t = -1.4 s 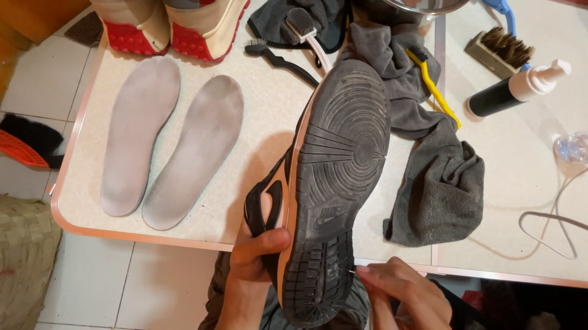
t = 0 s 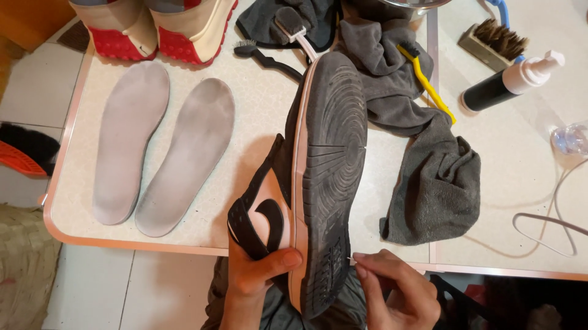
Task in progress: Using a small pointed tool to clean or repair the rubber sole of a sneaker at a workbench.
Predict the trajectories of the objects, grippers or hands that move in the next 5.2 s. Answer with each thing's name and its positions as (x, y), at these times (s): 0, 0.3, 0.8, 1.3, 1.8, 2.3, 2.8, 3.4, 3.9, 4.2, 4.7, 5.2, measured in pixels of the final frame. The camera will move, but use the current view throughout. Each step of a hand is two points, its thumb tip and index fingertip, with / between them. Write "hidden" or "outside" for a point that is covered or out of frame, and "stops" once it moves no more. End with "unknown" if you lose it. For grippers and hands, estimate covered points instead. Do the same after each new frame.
black and pale pink sneaker: (311, 183) (308, 183) (305, 181) (324, 190) (315, 182) (307, 178) (306, 180) (302, 180) (302, 180) (299, 184) (299, 182) (303, 179)
small pointed metal tool: (351, 258) (349, 259) (346, 247) (348, 251) (351, 255) (355, 258) (347, 251) (355, 262) (346, 253) (345, 251) (339, 256) (346, 246)
left hand: (296, 251)/(273, 177) (295, 246)/(281, 207) (300, 248)/(275, 192) (316, 269)/(281, 201) (302, 246)/(275, 167) (296, 242)/(269, 173) (305, 253)/(274, 205) (284, 241)/(261, 172) (284, 244)/(260, 172) (289, 250)/(257, 182) (298, 256)/(263, 198) (296, 244)/(261, 170)
right hand: (356, 260)/(356, 260) (350, 262)/(353, 267) (349, 256)/(354, 265) (366, 252)/(373, 265) (355, 252)/(361, 264) (346, 249)/(345, 246) (347, 257)/(345, 265) (371, 261)/(364, 265) (355, 248)/(350, 251) (358, 254)/(348, 252) (352, 259)/(341, 259) (355, 246)/(349, 247)

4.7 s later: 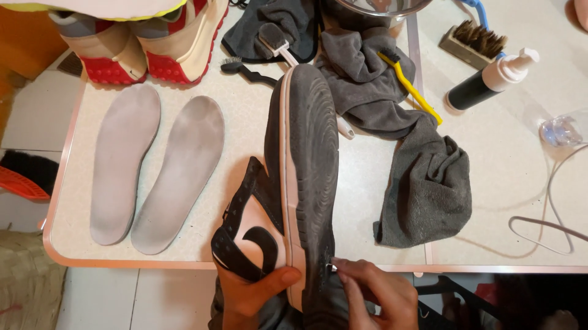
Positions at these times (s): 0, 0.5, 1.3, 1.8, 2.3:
small pointed metal tool: (331, 266) (336, 256) (338, 258) (341, 258) (343, 258)
left hand: (291, 268)/(256, 212) (286, 257)/(250, 186) (285, 257)/(253, 191) (294, 256)/(258, 191) (291, 258)/(262, 189)
right hand: (344, 269)/(332, 269) (345, 255)/(339, 257) (341, 259)/(340, 265) (335, 265)/(357, 290) (347, 255)/(348, 273)

